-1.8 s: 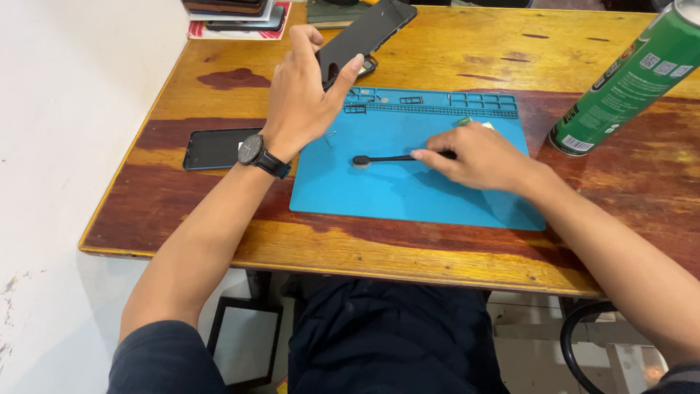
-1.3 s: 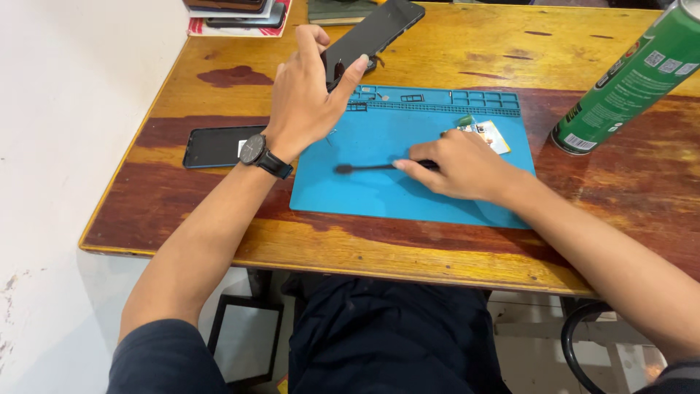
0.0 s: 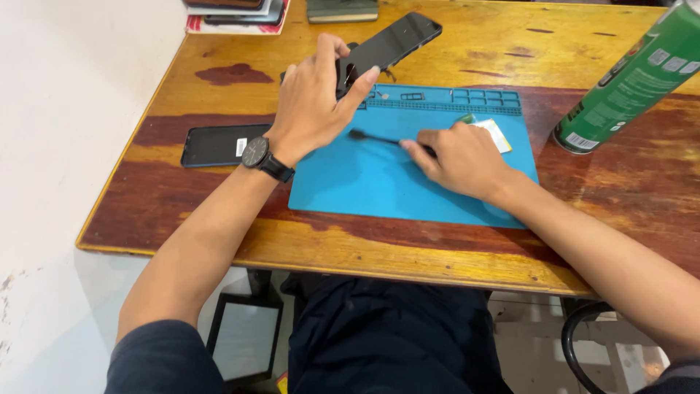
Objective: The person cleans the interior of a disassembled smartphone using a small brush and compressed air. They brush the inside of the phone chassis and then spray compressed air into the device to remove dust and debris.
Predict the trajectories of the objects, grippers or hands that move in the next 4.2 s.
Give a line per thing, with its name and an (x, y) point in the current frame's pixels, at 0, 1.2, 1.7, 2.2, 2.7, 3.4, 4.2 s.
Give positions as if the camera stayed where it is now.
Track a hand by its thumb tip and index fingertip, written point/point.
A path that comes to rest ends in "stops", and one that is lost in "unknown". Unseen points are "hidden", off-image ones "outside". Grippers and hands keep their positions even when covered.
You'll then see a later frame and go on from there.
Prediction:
smartphone chassis with black screen: (383, 50) (394, 83) (399, 91) (397, 96) (395, 96) (397, 95) (405, 102)
small black brush: (400, 143) (429, 151) (464, 141) (475, 175) (470, 164) (483, 158) (484, 135)
white phone battery with yellow edges: (492, 136) (492, 136) (467, 139) (470, 135) (466, 135) (473, 114) (478, 109)
phone motherboard with silver shields: hidden hidden (473, 139) (479, 152) (485, 136) (490, 122) (489, 117)
small green circuit board: (466, 119) (466, 119) (466, 119) (466, 119) (466, 119) (476, 93) (476, 87)
left hand: (372, 74)/(343, 51) (384, 102)/(360, 81) (389, 110)/(366, 84) (389, 112)/(366, 88) (387, 112)/(365, 86) (387, 112)/(364, 88) (393, 116)/(371, 96)
right hand: (407, 146)/(426, 154) (447, 154)/(453, 167) (478, 145)/(487, 156) (492, 173)/(499, 185) (493, 163)/(488, 164) (499, 164)/(507, 166) (489, 121)/(512, 146)

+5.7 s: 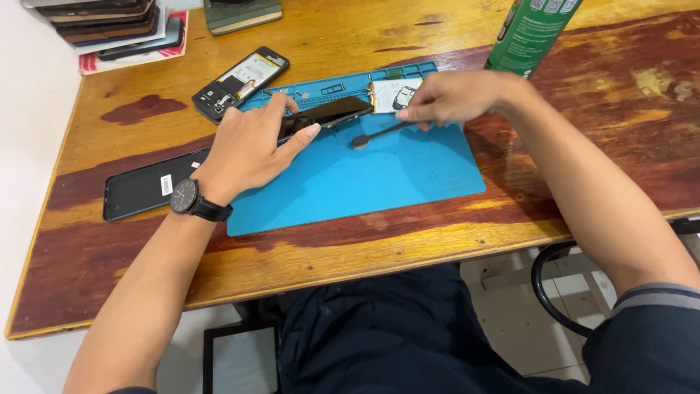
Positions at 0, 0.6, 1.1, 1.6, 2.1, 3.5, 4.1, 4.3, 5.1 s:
small black brush: (397, 127) (399, 148) (412, 150) (390, 150) (382, 155) (336, 174) (323, 215) (353, 152) (384, 156)
phone motherboard with silver shields: (407, 100) (408, 103) (408, 103) (408, 103) (408, 103) (408, 103) (408, 103) (408, 103) (392, 92)
left hand: (313, 132)/(292, 110) (313, 131)/(290, 110) (312, 132)/(290, 112) (312, 132)/(290, 112) (313, 133)/(289, 113) (310, 136)/(287, 121) (306, 136)/(283, 117) (309, 136)/(286, 116) (277, 96)/(322, 131)
right hand: (395, 119)/(425, 132) (399, 143)/(436, 151) (414, 145)/(453, 149) (395, 143)/(432, 151) (391, 153)/(428, 159) (353, 163)/(388, 179) (340, 203)/(377, 203) (363, 143)/(402, 152) (386, 142)/(390, 104)

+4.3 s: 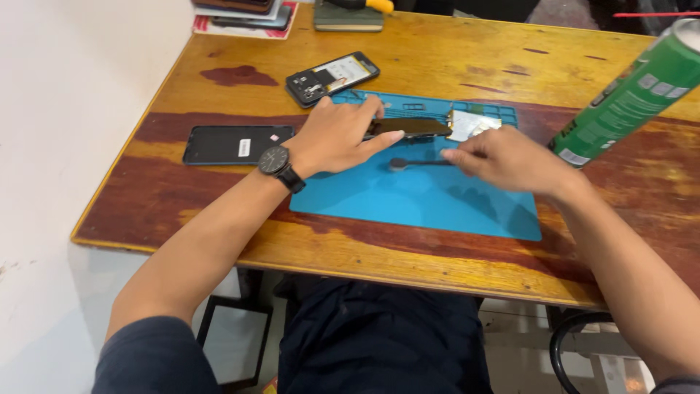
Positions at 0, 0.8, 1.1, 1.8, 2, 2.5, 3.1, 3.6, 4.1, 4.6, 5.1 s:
smartphone chassis with black screen: (402, 128) (410, 127) (412, 148) (406, 164) (408, 167) (414, 167) (420, 169) stops
small black brush: (437, 163) (463, 175) (477, 189) (492, 194) stops
green spray can with red straw: (626, 98) (626, 98) (626, 98) (626, 98) (626, 98) (630, 89) (570, 109) (576, 109) (581, 108) (584, 105) (635, 92)
left hand: (398, 138)/(378, 115) (382, 95)/(407, 138) (388, 112)/(402, 147) (381, 200)/(385, 144) (379, 195)/(387, 143) (387, 191)/(391, 141) (392, 196)/(390, 153) stops
right hand: (442, 158)/(473, 176) (462, 163)/(473, 130) (461, 200)/(477, 167) (558, 80)/(568, 84) outside/(685, 54) outside/(657, 33) (526, 81)/(535, 81) (519, 84)/(535, 82) (536, 81)/(544, 75) (540, 77)/(550, 75) outside/(679, 35)

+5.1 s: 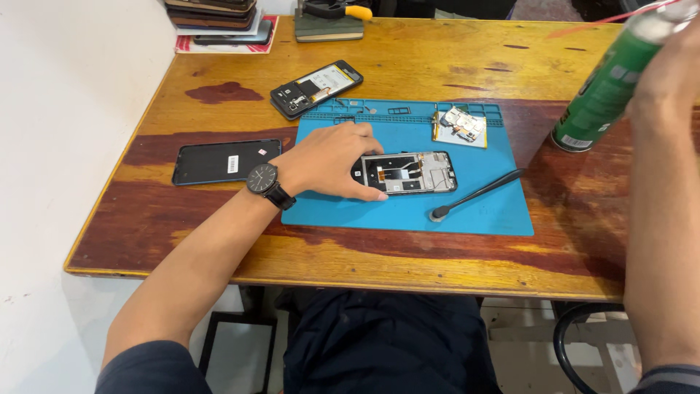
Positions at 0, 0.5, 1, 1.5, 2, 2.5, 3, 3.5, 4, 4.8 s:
small black brush: (477, 194) (477, 194) (470, 191) (458, 144) (462, 148) (454, 147) (444, 150) (437, 148) (430, 150) (439, 151)
green spray can with red straw: (612, 82) (635, 78) (625, 84) stops
right hand: (696, 13)/(652, 23) outside (486, 198)/(490, 181) (478, 146)/(476, 141) (469, 153)/(469, 153) (467, 151)/(466, 149) (453, 149)/(465, 152) (441, 148)/(472, 150) (437, 152)/(468, 150) (446, 151)/(481, 150)

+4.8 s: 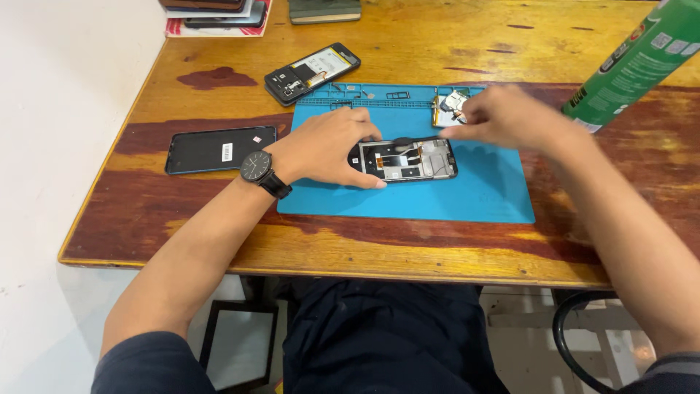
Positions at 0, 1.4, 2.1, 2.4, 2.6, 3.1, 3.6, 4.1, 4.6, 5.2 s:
small black brush: (440, 138) (417, 139) (448, 132) (418, 139) (432, 135) (410, 140) (408, 141) (418, 143) (427, 138) (405, 141)
right hand: (447, 138)/(483, 137) (424, 141)/(458, 136) (448, 133)/(472, 128) (427, 140)/(456, 138) (435, 137)/(464, 133) (416, 146)/(445, 135) (414, 148)/(443, 142) (425, 145)/(462, 141) (427, 144)/(461, 138) (416, 144)/(449, 140)

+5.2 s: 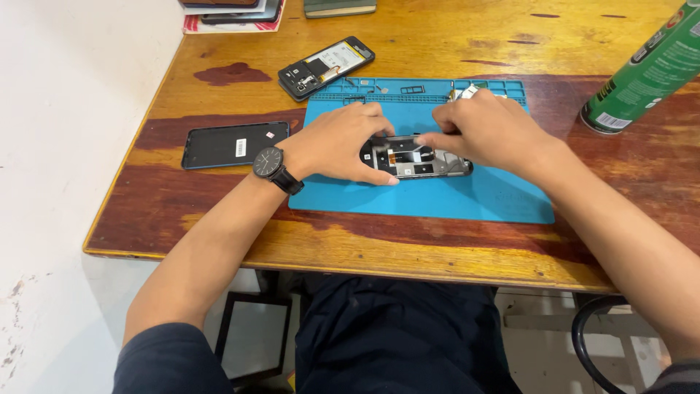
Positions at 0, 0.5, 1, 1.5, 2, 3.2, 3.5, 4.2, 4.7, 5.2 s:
small black brush: (418, 137) (433, 135) (447, 130) (466, 129) (463, 130) (452, 132) (438, 134) (450, 134) (439, 132) (424, 137)
right hand: (429, 141)/(463, 136) (441, 138)/(476, 132) (450, 133)/(490, 130) (465, 130)/(501, 131) (469, 133)/(519, 126) (457, 134)/(504, 129) (447, 137)/(493, 132) (454, 138)/(503, 131) (441, 138)/(486, 132) (428, 144)/(464, 141)

